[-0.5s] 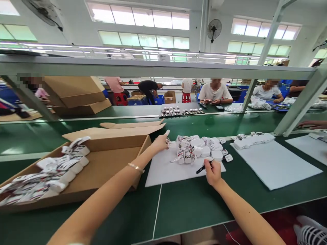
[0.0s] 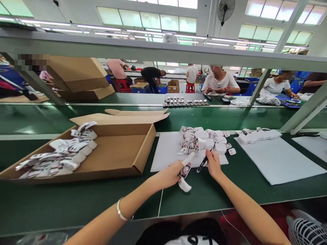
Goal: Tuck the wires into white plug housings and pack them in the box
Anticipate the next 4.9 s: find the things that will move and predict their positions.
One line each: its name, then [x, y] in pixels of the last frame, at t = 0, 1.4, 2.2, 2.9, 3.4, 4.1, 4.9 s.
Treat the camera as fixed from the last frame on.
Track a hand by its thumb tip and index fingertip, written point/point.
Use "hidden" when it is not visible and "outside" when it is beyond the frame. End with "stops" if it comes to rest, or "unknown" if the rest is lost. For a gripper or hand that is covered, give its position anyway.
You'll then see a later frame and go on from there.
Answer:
black tweezers: [203, 162] [191, 172] [191, 165] [192, 165] [191, 163] [196, 155] [195, 158]
white plug housing with wires: [184, 174] [179, 185] [184, 188] [183, 192] [182, 190] [184, 192] [184, 189]
left hand: [178, 179]/[193, 166] [178, 187]/[174, 168] [181, 182]/[179, 171] [182, 189]/[180, 179] [181, 186]/[184, 180] [181, 187]/[185, 178] [181, 183]/[185, 176]
right hand: [207, 149]/[208, 159] [183, 178]/[182, 178] [181, 167]/[187, 170] [180, 170]/[187, 173] [180, 172]/[187, 172] [197, 149]/[194, 157] unknown

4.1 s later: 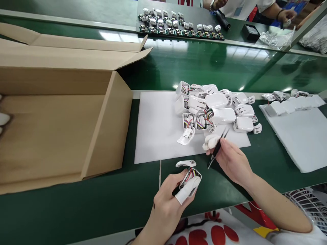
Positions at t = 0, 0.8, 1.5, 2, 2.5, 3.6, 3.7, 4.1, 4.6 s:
black tweezers: [217, 148] [221, 163] [225, 183] [202, 179] [237, 187] [246, 201] [260, 207] [215, 188] [261, 193]

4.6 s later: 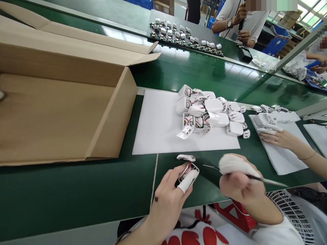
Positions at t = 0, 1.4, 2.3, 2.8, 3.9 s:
black tweezers: [245, 176] [221, 152] [210, 154] [206, 161] [211, 162]
right hand: [227, 171]/[218, 176] [214, 151]/[210, 164] [203, 147]/[212, 168] [200, 156]/[201, 168] [204, 159]/[199, 164]

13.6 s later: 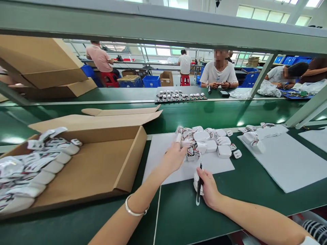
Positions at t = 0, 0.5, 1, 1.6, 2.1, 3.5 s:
black tweezers: [199, 184] [204, 176] [200, 177] [197, 165] [191, 178] [196, 167]
white plug housing with wires: [184, 151] [182, 153] [183, 173] [186, 205] [184, 194] [183, 192]
left hand: [185, 147]/[182, 148] [187, 157]/[181, 142] [182, 176]/[181, 164] [180, 216]/[183, 179] [180, 198]/[175, 173] [180, 194]/[176, 174]
right hand: [197, 167]/[198, 179] [202, 161]/[201, 175] [186, 185]/[186, 175] [188, 163]/[192, 171] [181, 195]/[182, 183] [192, 164]/[190, 161]

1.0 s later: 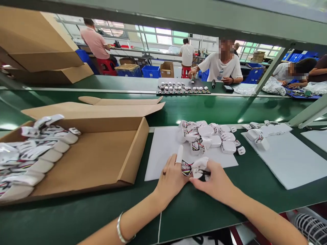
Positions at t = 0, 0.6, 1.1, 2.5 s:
black tweezers: [205, 173] [202, 161] [196, 173] [202, 163]
white plug housing with wires: [186, 168] [190, 199] [188, 189] [187, 187]
left hand: [186, 171]/[185, 159] [185, 210]/[190, 174] [185, 193]/[180, 167] [184, 188]/[181, 169]
right hand: [191, 180]/[191, 170] [193, 159]/[196, 166] [186, 190]/[187, 178] [198, 159]/[195, 156]

